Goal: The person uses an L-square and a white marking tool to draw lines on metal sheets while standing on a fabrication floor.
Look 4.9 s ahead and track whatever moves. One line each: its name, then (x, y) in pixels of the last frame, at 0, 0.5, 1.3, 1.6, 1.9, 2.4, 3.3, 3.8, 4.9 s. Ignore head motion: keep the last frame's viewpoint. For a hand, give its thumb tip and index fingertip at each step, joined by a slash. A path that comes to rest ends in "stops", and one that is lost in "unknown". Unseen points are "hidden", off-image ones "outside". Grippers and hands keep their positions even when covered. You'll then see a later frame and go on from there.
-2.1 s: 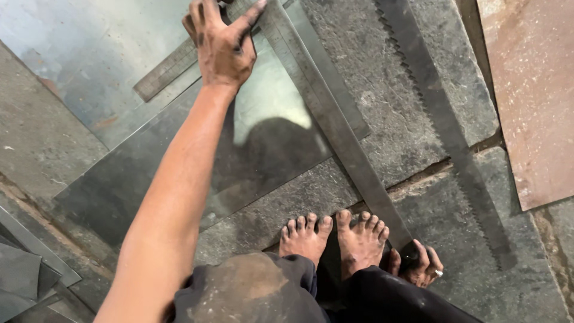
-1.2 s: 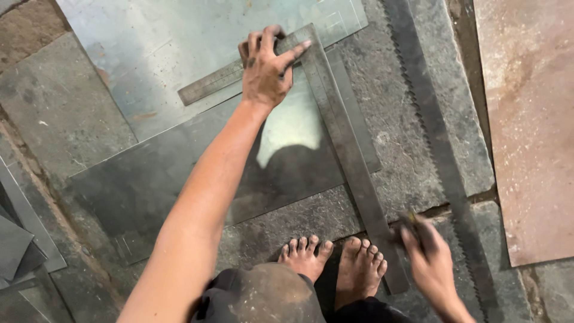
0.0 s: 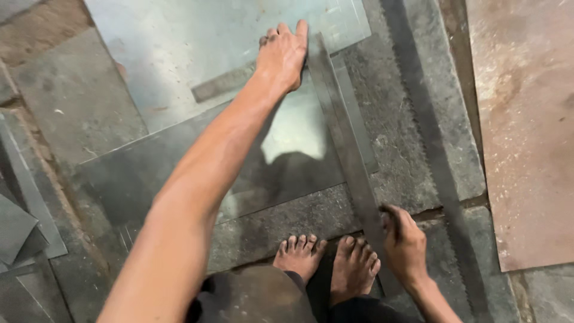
steel L-square: (343, 139) (352, 121) (272, 110) (244, 112) (245, 108) (259, 106) (248, 107) (242, 106) (238, 104)
white marking stick: (386, 218) (396, 192) (308, 131) (313, 83) (312, 82) (339, 74) (272, 119) (247, 121) (241, 123)
left hand: (287, 65)/(294, 32) (262, 137)/(261, 121) (175, 146)/(175, 161) (150, 120)/(149, 141) (152, 116)/(151, 136) (166, 111)/(169, 126) stops
right hand: (387, 219)/(390, 200) (364, 219)/(393, 190) (283, 154)/(289, 129) (285, 106)/(298, 73) (287, 104)/(296, 72) (308, 115)/(317, 107) (275, 126)/(280, 127) (253, 127)/(250, 120) (242, 124)/(246, 120)

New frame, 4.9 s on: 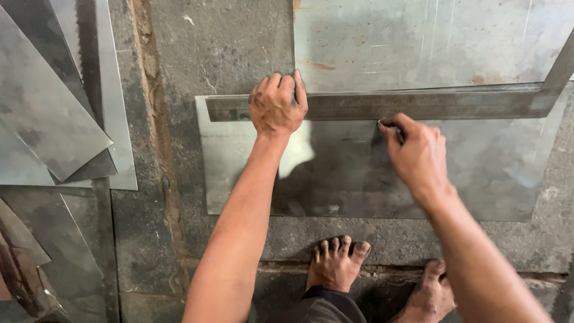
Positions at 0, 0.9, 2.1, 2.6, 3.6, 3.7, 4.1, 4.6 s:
steel L-square: (399, 105) (239, 117) (262, 109) (256, 107) (260, 107) (262, 104) (269, 106) (272, 56)
dark rectangular metal sheet: (375, 159) (375, 159) (375, 159) (375, 159) (375, 159) (375, 159) (375, 159) (394, 107)
white marking stick: (381, 123) (353, 115) (275, 150) (262, 124) (373, 152) (384, 155) (430, 166) (445, 103)
left hand: (298, 74)/(290, 94) (186, 94)/(180, 107) (205, 81)/(206, 94) (205, 76)/(206, 93) (206, 77)/(207, 91) (204, 73)/(208, 87) (203, 76)/(205, 90) (202, 24)/(204, 42)
right hand: (385, 126)/(388, 122) (298, 127)/(325, 99) (279, 152)/(276, 139) (263, 130)/(264, 121) (259, 126)/(265, 131) (265, 200)/(274, 192) (391, 154)/(407, 145) (403, 98)/(414, 84)

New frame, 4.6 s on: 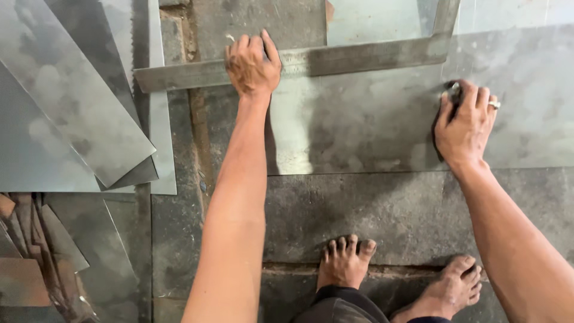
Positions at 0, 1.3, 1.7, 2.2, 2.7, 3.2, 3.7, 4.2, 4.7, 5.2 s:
steel L-square: (323, 61) (365, 155) (460, 155) (454, 154) (462, 153) (466, 150) (465, 152) (471, 151) (467, 150) (465, 147)
dark rectangular metal sheet: (439, 108) (461, 119) stops
white marking stick: (491, 104) (476, 154) (556, 154) (556, 151) (465, 169) (461, 162) (452, 167) (444, 165) (437, 162) outside
left hand: (264, 31)/(262, 48) (313, 125)/(304, 136) (381, 164)/(371, 139) (369, 168)/(358, 143) (371, 163)/(363, 139) (373, 161)/(365, 137) (371, 162)/(364, 139) (375, 160)/(367, 137) (373, 159)/(366, 138) (382, 158)/(373, 132)
right hand: (447, 100)/(459, 87) (422, 173)/(449, 133) (505, 167)/(547, 140) (507, 164)/(549, 137) (463, 178)/(468, 166) (465, 171)/(465, 165) (455, 177)/(458, 167) (434, 203)/(435, 196) (439, 170)/(441, 165) (508, 161)/(554, 119)

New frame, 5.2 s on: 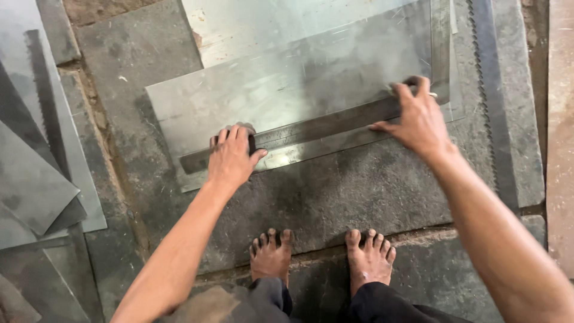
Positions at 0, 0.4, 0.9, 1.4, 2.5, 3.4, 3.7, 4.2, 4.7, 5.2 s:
steel L-square: (332, 126) (335, 117) (256, 149) (243, 157) (247, 154) (250, 153) (252, 151) (370, 66) (376, 104) (282, 142)
dark rectangular metal sheet: (309, 94) (313, 87) (342, 90) (342, 90) (342, 90) (342, 90) (342, 90) (338, 91) (348, 83) (331, 120)
white marking stick: (429, 93) (398, 72) (327, 119) (316, 127) (258, 166) (254, 167) hidden hidden hidden (407, 231)
left hand: (266, 154)/(251, 133) (271, 153)/(252, 132) (206, 179)/(193, 155) (215, 180)/(209, 156) (221, 176)/(215, 154) (222, 175)/(217, 154) (222, 174)/(211, 157) (253, 161)/(274, 118) (313, 181)/(283, 126) (209, 122)/(187, 101)
right hand: (373, 128)/(397, 82) (382, 112)/(404, 71) (299, 143)/(316, 111) (292, 149)/(304, 120) (264, 173)/(259, 163) (256, 174)/(256, 167) (263, 244)/(274, 227) (360, 184)/(372, 176) (419, 231)/(433, 209) (361, 238)/(377, 221)

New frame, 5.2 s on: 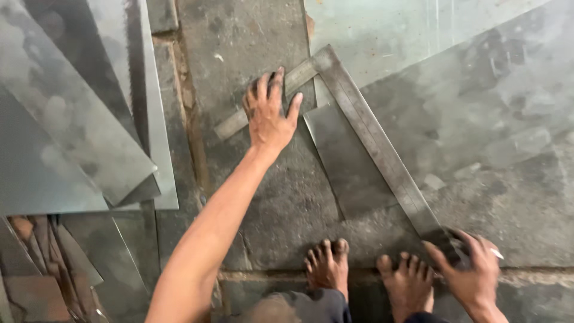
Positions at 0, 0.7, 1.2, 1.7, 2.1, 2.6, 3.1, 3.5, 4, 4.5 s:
steel L-square: (370, 130) (349, 151) (352, 154) (352, 154) (353, 152) (354, 149) (351, 151) (354, 144) (360, 144) (357, 150)
white marking stick: (495, 253) outside outside outside outside (441, 304) (434, 277) (429, 253) (447, 320) (447, 322)
left hand: (299, 98)/(281, 71) (283, 86)/(269, 68) (292, 84)/(314, 68) (297, 85)/(321, 72) (298, 86)/(323, 71) (291, 80)/(312, 63) (332, 110)/(300, 62) (337, 107)/(308, 63) (301, 75)/(317, 58) (300, 74)/(320, 56)
right hand: (433, 248)/(457, 234) (401, 297)/(429, 290) (397, 297)/(424, 296) (396, 307)/(422, 299) (399, 308)/(425, 299) (440, 269)/(445, 249) (357, 114)/(348, 76) (409, 255)/(399, 220) (404, 296)/(429, 287) (400, 293)/(425, 288)

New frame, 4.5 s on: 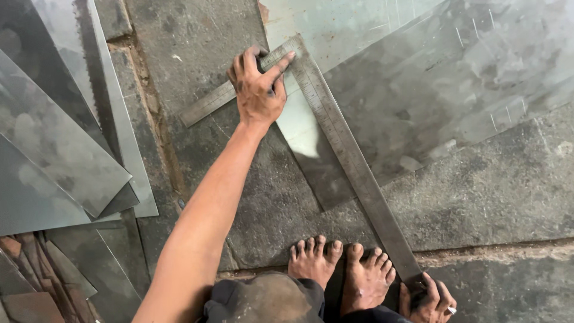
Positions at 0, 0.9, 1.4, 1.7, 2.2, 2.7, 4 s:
steel L-square: (343, 144) (342, 139) (342, 141) (342, 139) (337, 140) (350, 143) (365, 159)
dark rectangular metal sheet: (417, 97) (417, 97) (417, 97) (417, 97) (440, 83) (407, 109) (389, 135)
white marking stick: (450, 310) (450, 301) (398, 153) (432, 131) (502, 86) (386, 153) outside
left hand: (277, 75)/(294, 56) (277, 75)/(293, 55) (320, 98)/(286, 46) (317, 95)/(286, 52) (263, 88)/(265, 38) (286, 69)/(274, 44) (309, 77)/(336, 58)
right hand: (403, 283)/(426, 276) (407, 282)/(427, 268) (376, 160)/(378, 137) (345, 104)/(327, 73) (482, 104)/(493, 78) (394, 167)/(394, 151) (396, 302)/(426, 297)

